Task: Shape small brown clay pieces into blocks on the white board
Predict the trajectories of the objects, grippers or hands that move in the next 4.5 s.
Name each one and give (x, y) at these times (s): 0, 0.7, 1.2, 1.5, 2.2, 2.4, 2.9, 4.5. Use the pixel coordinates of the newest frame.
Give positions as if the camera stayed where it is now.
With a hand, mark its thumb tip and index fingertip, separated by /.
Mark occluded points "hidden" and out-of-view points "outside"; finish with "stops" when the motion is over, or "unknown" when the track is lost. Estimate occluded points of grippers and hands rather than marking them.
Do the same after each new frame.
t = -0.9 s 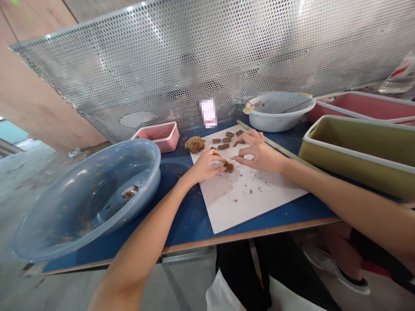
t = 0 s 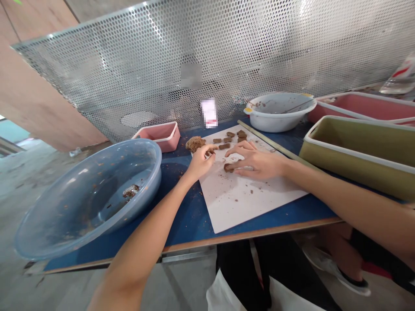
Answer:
small brown clay block: (228, 168) (228, 168) (228, 168) (228, 167) (228, 167) (229, 167) (230, 163) (232, 147)
left hand: (213, 155)/(219, 150) (213, 156)/(221, 153) (213, 156)/(220, 153) (213, 156)/(220, 154) (213, 157)/(221, 155) (214, 157)/(221, 155) (213, 156)/(221, 154) (219, 146)/(227, 140)
right hand: (235, 171)/(227, 172) (235, 170)/(232, 172) (236, 169)/(230, 171) (234, 171)/(227, 171) (227, 169)/(233, 169) (228, 168)/(233, 168) (229, 163)/(231, 165) (242, 149)/(233, 144)

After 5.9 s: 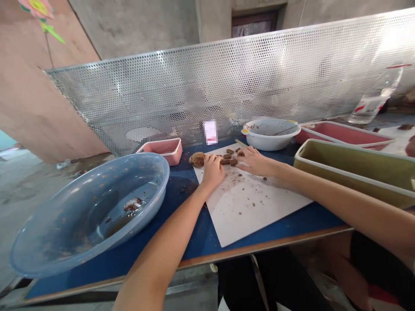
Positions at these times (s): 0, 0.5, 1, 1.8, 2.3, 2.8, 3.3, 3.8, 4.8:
left hand: (218, 164)/(224, 161) (217, 165)/(224, 162) (219, 166)/(225, 162) (221, 166)/(226, 160) (223, 166)/(225, 158) (222, 166)/(225, 160) (222, 166)/(224, 160) (225, 168)/(229, 161) (226, 169)/(230, 163)

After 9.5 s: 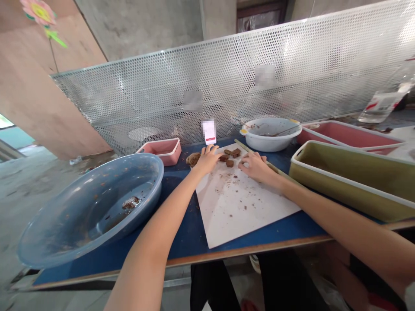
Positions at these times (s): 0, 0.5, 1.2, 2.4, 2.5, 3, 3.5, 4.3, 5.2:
left hand: (216, 158)/(223, 155) (217, 160)/(219, 159) (208, 163)/(214, 165) (210, 165)/(215, 165) (209, 164)/(214, 164) (203, 151)/(208, 151) (205, 156)/(207, 154) (206, 160)/(203, 154) (207, 157)/(204, 158)

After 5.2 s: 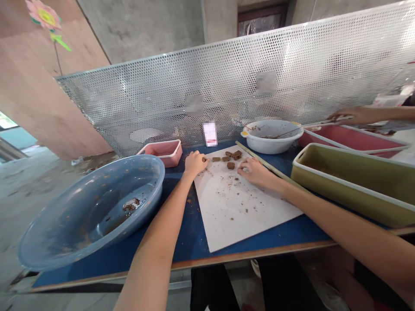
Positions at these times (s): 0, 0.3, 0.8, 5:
large brown clay lump: (202, 160) (201, 159) hidden (214, 160)
right hand: (238, 170)/(238, 174) (238, 168)/(239, 172) (240, 158)/(235, 157) (240, 158)/(249, 170)

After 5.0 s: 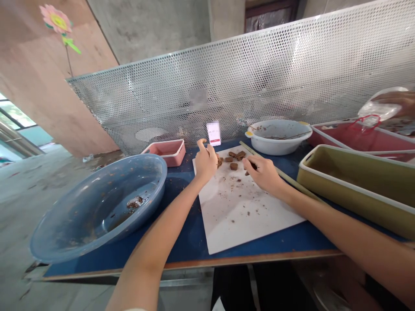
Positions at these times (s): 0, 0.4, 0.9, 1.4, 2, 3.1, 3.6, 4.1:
large brown clay lump: (216, 161) (205, 162) hidden hidden (204, 163) stops
small rough brown clay piece: (251, 166) (242, 174) (239, 175) (238, 179) (236, 167) (231, 165) (232, 171) (229, 173)
left hand: (209, 146)/(208, 142) (200, 153)/(198, 146) (205, 152)/(203, 145) (208, 150)/(207, 147) (234, 153)/(238, 158) (226, 147)/(232, 158) (228, 148)/(241, 155) (231, 150)/(237, 151)
right hand: (243, 159)/(252, 172) (235, 172)/(242, 179) (234, 175)/(236, 180) (232, 179)/(237, 184) (233, 170)/(229, 164) (226, 179)/(220, 167) (228, 176)/(225, 154) (224, 185)/(221, 160)

